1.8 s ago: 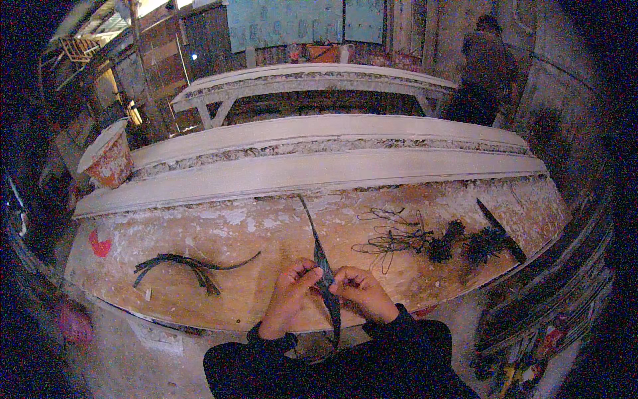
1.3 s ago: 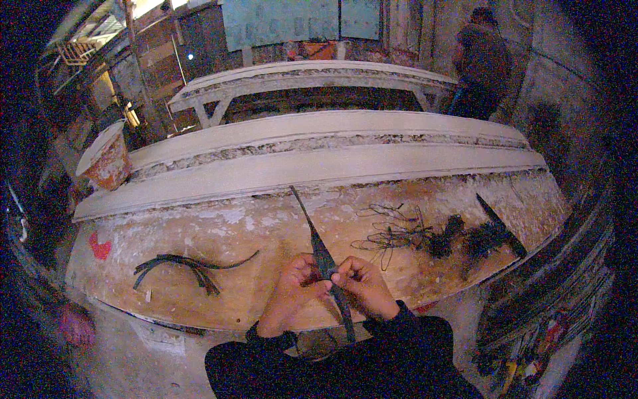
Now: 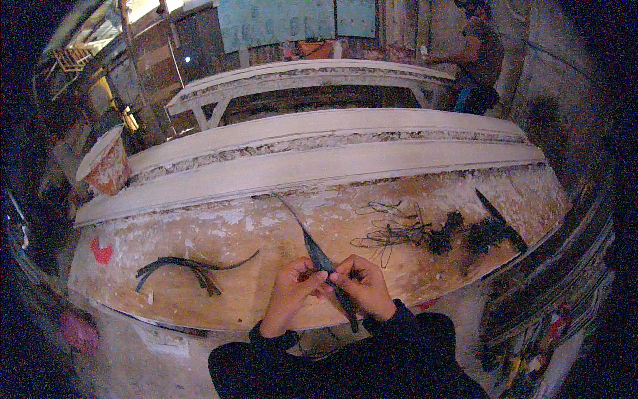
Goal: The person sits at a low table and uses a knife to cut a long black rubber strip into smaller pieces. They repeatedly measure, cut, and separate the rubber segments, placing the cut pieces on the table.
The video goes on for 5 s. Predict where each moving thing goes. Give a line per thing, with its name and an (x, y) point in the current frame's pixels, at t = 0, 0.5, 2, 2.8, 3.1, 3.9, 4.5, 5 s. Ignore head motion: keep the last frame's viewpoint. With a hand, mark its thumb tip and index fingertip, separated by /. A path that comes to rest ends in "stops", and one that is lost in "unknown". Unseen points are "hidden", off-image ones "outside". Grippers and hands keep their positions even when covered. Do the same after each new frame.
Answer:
long black rubber strip: (325, 267) (322, 266) (317, 270) (317, 269) (319, 269) (333, 283) (331, 294) (335, 289)
left hand: (324, 272)/(323, 271) (322, 279)/(324, 270) (319, 278)/(320, 267) (315, 268)/(318, 269) (308, 262)/(313, 266) (324, 279)/(326, 286) (329, 279)/(328, 281) (327, 276)/(328, 281)

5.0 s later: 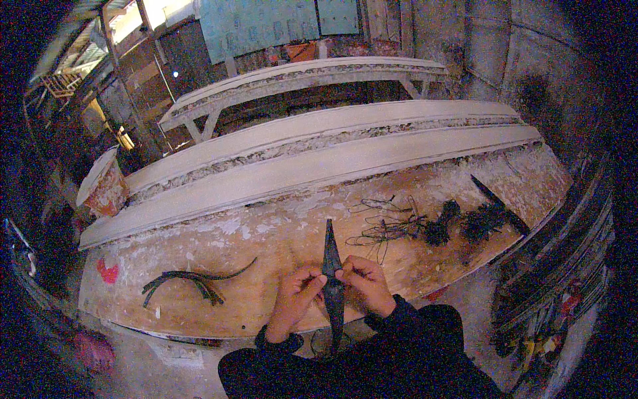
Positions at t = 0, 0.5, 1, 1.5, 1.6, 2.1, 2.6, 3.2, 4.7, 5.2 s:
long black rubber strip: (333, 289) (334, 296) (335, 297) (331, 300) (331, 302) (334, 300) stops
left hand: (325, 277)/(326, 282) (327, 280)/(324, 284) (324, 279)/(324, 284) (326, 282)/(324, 283) (328, 280)/(325, 282) (319, 275)/(321, 281) (323, 281)/(319, 282) (322, 286)/(325, 279) (314, 275)/(312, 281) (313, 278)/(313, 278)
right hand: (336, 275)/(347, 281) (333, 278)/(340, 283) (335, 276)/(341, 279) (338, 275)/(341, 279) (335, 278)/(337, 282) (335, 278)/(340, 281) (336, 273)/(339, 278) (330, 281)/(335, 283) stops

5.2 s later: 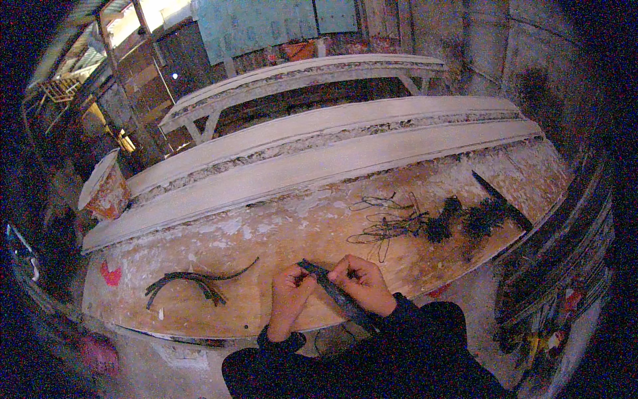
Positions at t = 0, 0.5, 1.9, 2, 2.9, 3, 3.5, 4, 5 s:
long black rubber strip: (340, 297) (337, 297) (316, 278) (316, 278) (328, 269) (328, 269) (325, 263) (323, 267) (303, 276)
left hand: (314, 277)/(315, 277) (305, 271)/(309, 274) (292, 262)/(295, 263) (294, 262)/(297, 264) (331, 284)/(322, 286) (330, 283)/(321, 285) (324, 275)/(319, 275) (321, 274)/(315, 278) (314, 290)/(310, 282)
right hand: (331, 276)/(334, 277) (328, 277)/(331, 278) (324, 286)/(332, 288) (325, 285)/(333, 287) (334, 269)/(340, 273) (333, 270)/(340, 274) (328, 279)/(337, 282) (329, 277)/(337, 281) (322, 300)/(332, 299)

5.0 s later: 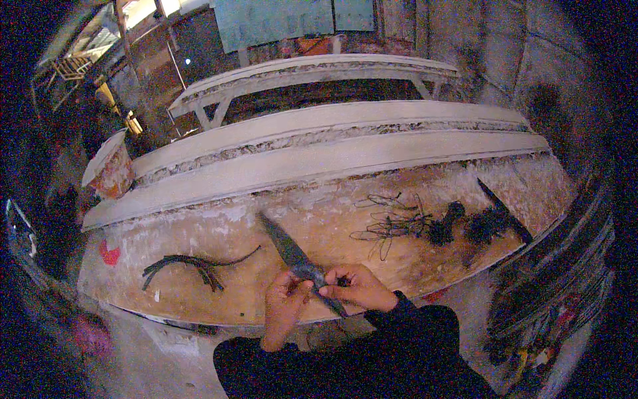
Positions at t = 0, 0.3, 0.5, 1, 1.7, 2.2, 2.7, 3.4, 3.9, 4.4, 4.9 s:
long black rubber strip: (304, 267) (304, 266) (306, 266) (309, 262) (308, 266) (306, 262) (313, 269) (315, 274) (307, 266) (313, 263) (318, 264)
left hand: (314, 282)/(311, 273) (316, 286)/(316, 279) (313, 283)/(313, 275) (315, 286)/(312, 266) (313, 290)/(309, 284) (315, 296)/(314, 286) (312, 287)/(310, 283) (315, 295)/(313, 292) (319, 288)/(318, 280) (321, 288)/(321, 283) (323, 291)/(323, 280)
right hand: (322, 292)/(331, 293) (322, 289)/(328, 290) (323, 291)/(328, 289) (324, 291)/(333, 290) (325, 284)/(326, 279) (325, 288)/(326, 287) (327, 283)/(330, 283) (325, 282)/(329, 282) (323, 287)/(326, 283) (330, 287)/(330, 286) (330, 290)/(334, 288)

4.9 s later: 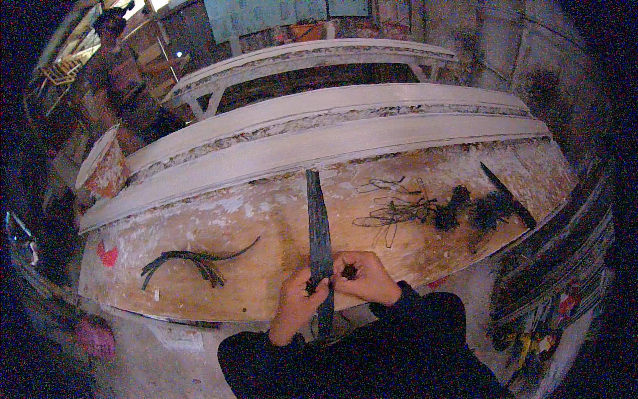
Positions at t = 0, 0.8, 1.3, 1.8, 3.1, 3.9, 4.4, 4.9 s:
long black rubber strip: (321, 254) (314, 253) (240, 278) (157, 303) (321, 253) (321, 255) (199, 282) (175, 279)
thin black rubber strip: hidden hidden (334, 271) (326, 256) (331, 241) stops
thin black rubber strip: hidden hidden hidden hidden hidden hidden (329, 269) (332, 247)
left hand: (327, 283)/(326, 271) (322, 280)/(325, 273) (250, 275)/(249, 265) (150, 302)/(148, 285) (324, 277)/(322, 273) (322, 275)/(324, 270) (187, 284)/(193, 268) (167, 283)/(170, 271)
right hand: (334, 281)/(338, 279) (330, 279)/(333, 278) (334, 272)/(339, 271) (335, 265)/(341, 265) (333, 277)/(336, 272) (333, 276)/(335, 273) (339, 262)/(344, 264) (339, 253)/(340, 250)

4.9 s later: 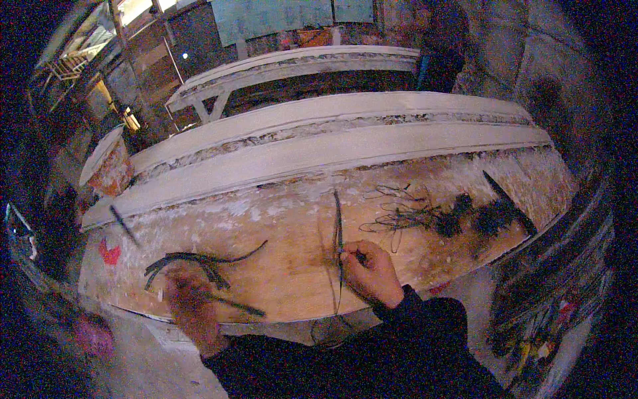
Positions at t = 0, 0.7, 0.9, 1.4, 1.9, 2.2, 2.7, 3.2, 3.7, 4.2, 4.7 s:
long black rubber strip: (181, 279) (326, 260) (330, 258) (334, 264) (335, 267) (331, 274) (167, 301) (261, 266) (308, 266) (307, 263) (304, 256)
thin black rubber strip: (340, 251) (324, 253) stops
thin black rubber strip: hidden hidden hidden hidden hidden hidden (348, 252) (336, 251) (324, 262) stops
left hand: (172, 283)/(176, 272) (327, 280)/(321, 276) (327, 282)/(322, 278) (331, 282)/(328, 279) (334, 282)/(331, 277) (323, 281)/(324, 274) (147, 298)/(151, 282) (260, 271)/(257, 271) (300, 274)/(297, 271) (275, 272)/(274, 268) (261, 271)/(258, 265)
right hand: (345, 258)/(345, 255) (335, 280)/(335, 273) (336, 280)/(337, 274) (340, 279)/(345, 277) (341, 279)/(349, 275) (343, 277)/(349, 272) (348, 266)/(353, 263) (346, 258)/(346, 243) (368, 243)/(356, 227) (358, 253)/(354, 251) (400, 241)/(394, 219)

